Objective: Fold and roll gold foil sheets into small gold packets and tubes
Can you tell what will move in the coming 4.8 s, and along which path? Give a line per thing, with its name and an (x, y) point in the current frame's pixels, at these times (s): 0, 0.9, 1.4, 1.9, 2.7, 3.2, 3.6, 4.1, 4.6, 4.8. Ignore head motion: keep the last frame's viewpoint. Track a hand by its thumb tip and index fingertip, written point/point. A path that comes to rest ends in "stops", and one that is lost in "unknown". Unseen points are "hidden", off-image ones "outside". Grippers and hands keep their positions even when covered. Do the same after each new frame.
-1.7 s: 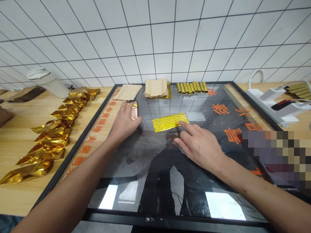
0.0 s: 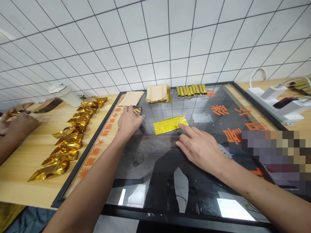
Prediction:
dark smartphone: (135, 113) (131, 119) stops
left hand: (140, 115)/(135, 109) (152, 120)/(152, 113) (172, 142)/(174, 140) (171, 143)/(174, 139) (171, 144)/(174, 140) (172, 144)/(176, 139) (172, 143)/(173, 140) (170, 148)/(171, 144) (170, 147)/(168, 141) (169, 146)/(167, 141)
right hand: (179, 142)/(184, 143) (181, 140)/(185, 142) (175, 141)/(179, 140) (173, 142)/(177, 139) (178, 139)/(185, 140) (175, 141)/(180, 142) (177, 141)/(182, 143) stops

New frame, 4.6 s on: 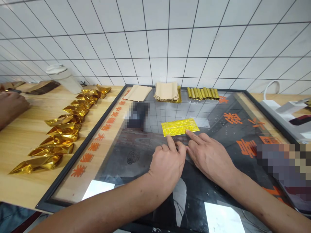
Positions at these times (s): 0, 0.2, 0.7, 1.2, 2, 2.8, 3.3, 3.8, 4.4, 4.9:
gold foil sheet: (180, 127) (180, 127) (180, 127) (179, 127) (183, 130) (188, 131) (187, 134) (189, 134) stops
left hand: (179, 152)/(176, 145) (178, 151)/(174, 144) (181, 148)/(177, 145) (184, 151)/(182, 142) (187, 151)/(188, 142) (192, 160)/(192, 146) stops
right hand: (186, 147)/(191, 151) (186, 147)/(191, 150) (185, 146)/(190, 149) (191, 144)/(195, 146) (193, 140)/(195, 141) (190, 143)/(184, 129) (194, 135)/(191, 123) (198, 136)/(196, 122) (189, 148)/(188, 132) (204, 133)/(207, 119)

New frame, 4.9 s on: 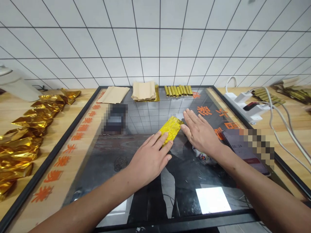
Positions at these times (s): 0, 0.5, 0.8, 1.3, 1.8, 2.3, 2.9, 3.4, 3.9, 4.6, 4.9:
gold foil sheet: (170, 130) (167, 131) (167, 131) (166, 130) (162, 128) (163, 128) (163, 127) (163, 126) (162, 127) (161, 128) (162, 130)
left hand: (171, 155)/(172, 143) (171, 155)/(172, 143) (171, 155)/(172, 142) (167, 151)/(170, 141) (149, 139)/(160, 136) (174, 157)/(170, 138) (170, 158)/(162, 139) (171, 150)/(163, 131) (166, 147)/(155, 131) (157, 133)/(155, 125) (154, 129)/(151, 129)
right hand: (181, 127)/(183, 114) (170, 136)/(167, 124) (170, 134)/(167, 120) (171, 131)/(169, 119) (167, 139)/(164, 125) (169, 141)/(165, 127) (168, 142)/(165, 126) (167, 142)/(165, 127) (167, 142)/(165, 127) (167, 142)/(165, 127) (170, 139)/(168, 127)

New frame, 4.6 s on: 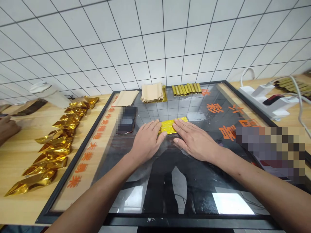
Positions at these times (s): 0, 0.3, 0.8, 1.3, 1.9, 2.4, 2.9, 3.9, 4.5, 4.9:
gold foil sheet: (169, 127) (170, 129) (175, 128) (178, 136) (179, 139) (177, 140) (176, 140) (171, 136) (175, 143) (175, 143)
left hand: (165, 132)/(163, 125) (162, 128)/(160, 128) (169, 138)/(165, 137) (171, 141)/(168, 139) (165, 139)/(173, 138) (184, 164)/(183, 140) (185, 166)/(183, 140) (166, 123)/(167, 122) (172, 142)/(175, 136) (169, 140)/(173, 132)
right hand: (175, 140)/(173, 125) (179, 138)/(176, 125) (190, 126)/(183, 119) (189, 126)/(183, 120) (186, 126)/(182, 124) (185, 125)/(181, 124) (188, 126)/(181, 127) (177, 139)/(174, 127) (183, 137)/(177, 130) (180, 140)/(173, 137)

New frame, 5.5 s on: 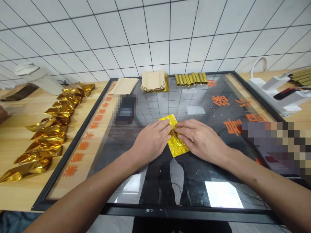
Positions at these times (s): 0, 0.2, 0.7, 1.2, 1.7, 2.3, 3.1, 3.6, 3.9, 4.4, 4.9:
left hand: (171, 135)/(173, 128) (172, 136)/(173, 130) (169, 132)/(172, 126) (169, 132)/(173, 128) (169, 132)/(172, 128) (171, 137)/(173, 133) (175, 139)/(174, 133) stops
right hand: (181, 135)/(174, 132) (181, 134)/(174, 133) (185, 133)/(174, 133) (186, 136)/(173, 137) (184, 138)/(174, 139) (183, 138)/(173, 137) (186, 127)/(173, 122) (183, 128)/(174, 120) (184, 128)/(177, 122) (190, 135)/(182, 135) (188, 134)/(184, 133)

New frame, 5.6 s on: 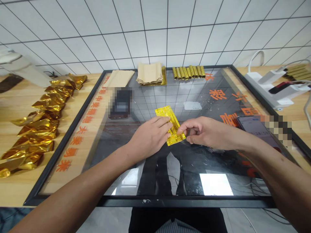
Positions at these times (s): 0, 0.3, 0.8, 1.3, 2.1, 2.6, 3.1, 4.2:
gold foil sheet: (173, 126) (172, 126) (171, 125) (169, 124) (169, 122) (169, 121) (169, 120) (171, 118)
left hand: (171, 132)/(174, 129) (170, 132)/(174, 129) (169, 132)/(166, 134) (173, 151)/(165, 140) (169, 138)/(169, 140) (169, 138)/(166, 140) (166, 136)/(164, 140) (166, 132)/(161, 136)
right hand: (188, 139)/(179, 139) (188, 136)/(175, 135) (183, 135)/(177, 137) (182, 136)/(177, 136) (182, 135)/(176, 137) (182, 136)/(175, 138) (179, 134)/(176, 137) (176, 131)/(179, 133)

